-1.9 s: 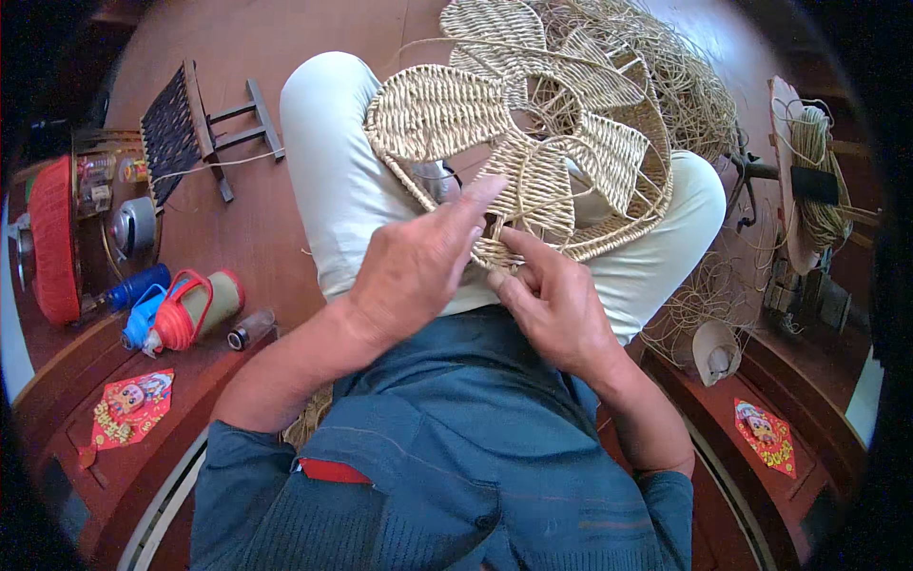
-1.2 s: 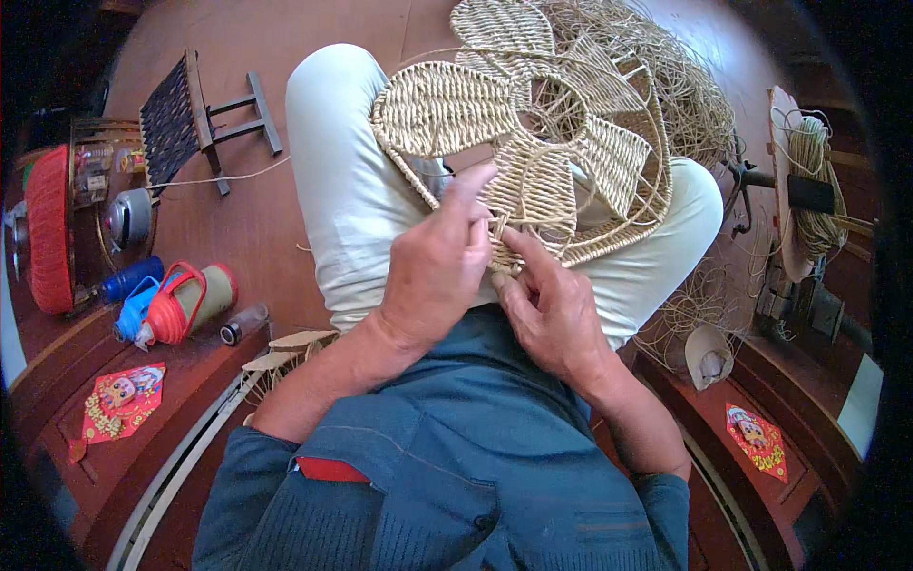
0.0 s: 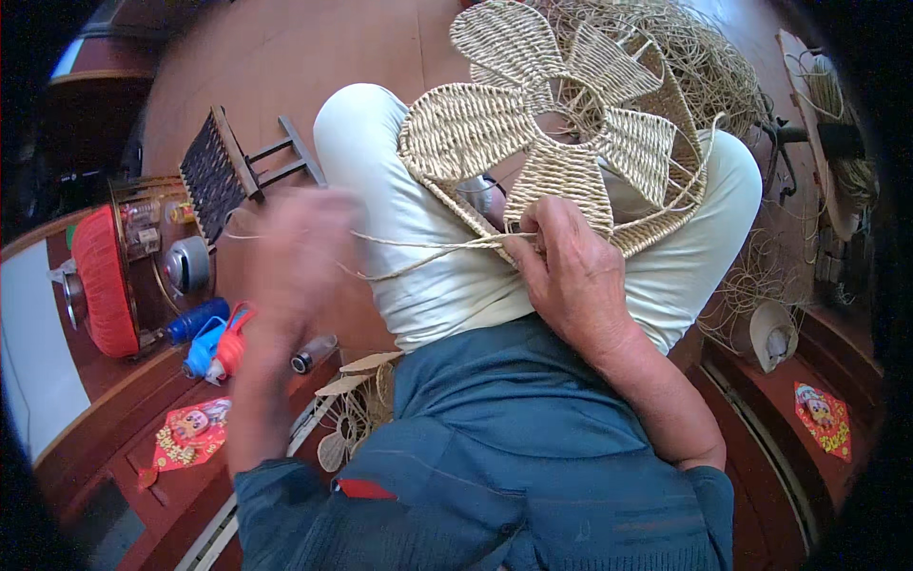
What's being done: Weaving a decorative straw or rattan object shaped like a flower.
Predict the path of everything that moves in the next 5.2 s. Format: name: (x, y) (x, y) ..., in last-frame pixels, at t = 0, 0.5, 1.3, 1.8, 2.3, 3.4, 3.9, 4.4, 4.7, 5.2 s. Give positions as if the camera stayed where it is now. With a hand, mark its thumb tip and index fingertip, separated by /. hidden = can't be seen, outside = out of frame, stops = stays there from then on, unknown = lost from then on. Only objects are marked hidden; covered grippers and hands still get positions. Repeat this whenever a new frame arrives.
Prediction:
long straw weaving cord: (414, 253) (392, 216) (372, 202) (377, 201) (380, 207) (395, 241) (308, 257) (344, 230) (445, 275) (374, 237)
left hand: (340, 214)/(344, 198) (273, 207)/(267, 207) (464, 250)/(470, 206) (488, 247)/(501, 177) (492, 240)/(507, 178) (470, 230)/(507, 210) (72, 319)/(79, 312) (134, 249)/(131, 241) (457, 259)/(452, 237) (235, 213)/(237, 200)
right hand: (515, 244)/(534, 229) (515, 242)/(534, 230) (510, 236)/(532, 246) (508, 235)/(530, 246) (530, 245)/(535, 236) (557, 233)/(564, 256) (503, 239)/(518, 243) (512, 235)/(528, 244) (511, 234)/(526, 241) (528, 219)/(538, 217)

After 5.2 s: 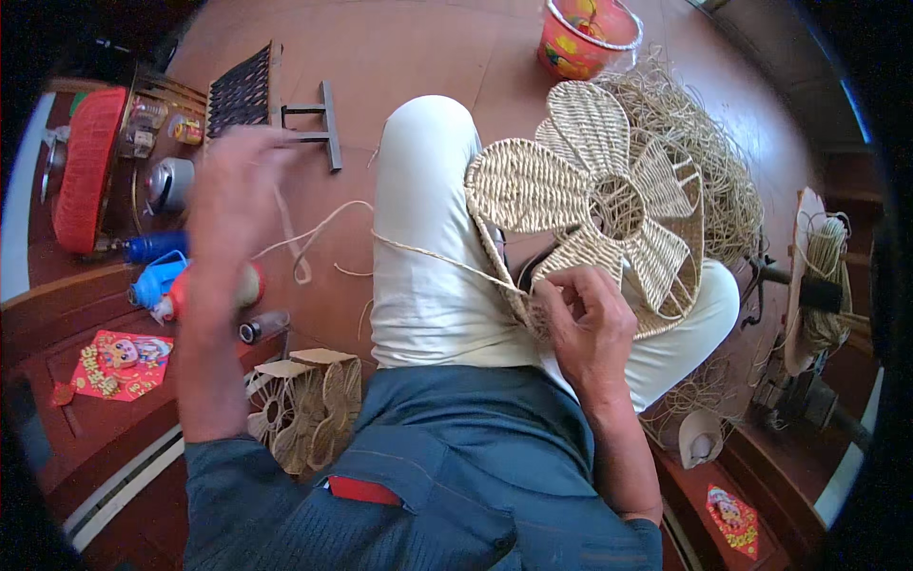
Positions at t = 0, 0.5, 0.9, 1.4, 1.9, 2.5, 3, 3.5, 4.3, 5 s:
long straw weaving cord: (414, 250) (473, 275) stops
left hand: (272, 161)/(277, 148) (511, 243)/(512, 228) (486, 260)/(505, 244) (488, 244)/(507, 232) (489, 218)/(495, 208) (502, 210)/(504, 200) (488, 205)/(502, 195) (477, 230)/(510, 213) (472, 184)/(507, 187) (470, 193)/(496, 183)
right hand: (549, 284)/(558, 286) (556, 247)/(562, 244) (554, 248)/(562, 241) (546, 244)/(552, 235) (529, 260)/(528, 231) (525, 271)/(517, 231) (524, 276)/(516, 228) (525, 278)/(515, 229) (531, 280)/(516, 230) (540, 257)/(537, 221)

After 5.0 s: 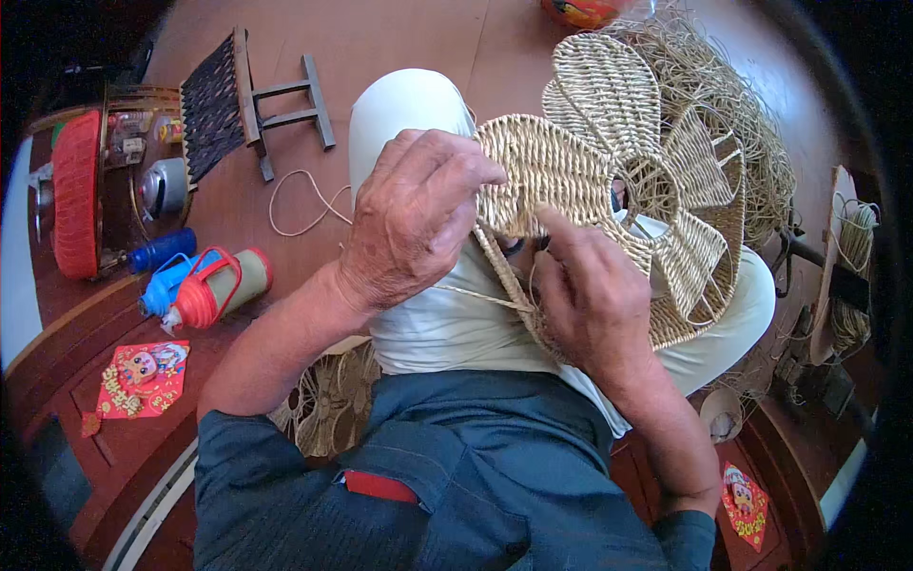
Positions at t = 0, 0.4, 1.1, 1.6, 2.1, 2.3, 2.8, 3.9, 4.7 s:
woven flower-shaped straw basket: (618, 206) (620, 206) (616, 199) (611, 196) (609, 199) (605, 198) (599, 198) (602, 195) (594, 191)
long straw weaving cord: (464, 293) (464, 293) (464, 293) (464, 293) (464, 293) (464, 293) (464, 293) (365, 270) (444, 253)
left hand: (465, 187)/(495, 175) (504, 220)/(517, 184) (494, 232)/(505, 183) (496, 231)/(503, 187) (494, 228)/(518, 202) (494, 228)/(518, 199) (498, 231)/(517, 214) (520, 278)/(519, 264) (513, 317)/(576, 263)
right hand: (553, 258)/(549, 217) (568, 291)/(588, 216) (540, 269)/(536, 210) (545, 270)/(536, 214) (616, 287)/(622, 247) (624, 285)/(631, 248) (626, 282)/(636, 247) (542, 329)/(539, 302) (540, 340)/(539, 301)

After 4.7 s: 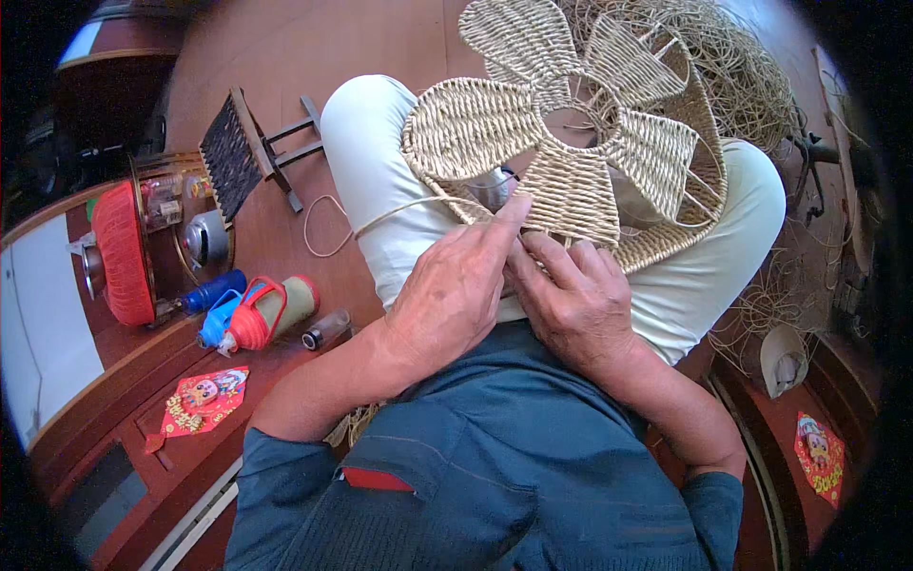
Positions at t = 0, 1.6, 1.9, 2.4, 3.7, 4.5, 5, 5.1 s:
long straw weaving cord: (399, 208) (424, 239) (457, 241) (381, 239) (365, 267) (399, 233) (420, 236) (415, 239)
left hand: (490, 260)/(526, 190) (195, 211)/(210, 195) (182, 211)/(189, 205) (153, 230)/(157, 230) (494, 250)/(499, 235) (546, 245)/(544, 236) (582, 256)/(582, 241) (593, 263)/(592, 246)
right hand: (530, 281)/(513, 240) (831, 270)/(819, 273) (838, 283)/(824, 274) (790, 280)/(772, 263) (635, 265)/(641, 233) (603, 255)/(579, 222) (619, 258)/(612, 195) (629, 261)/(641, 170)

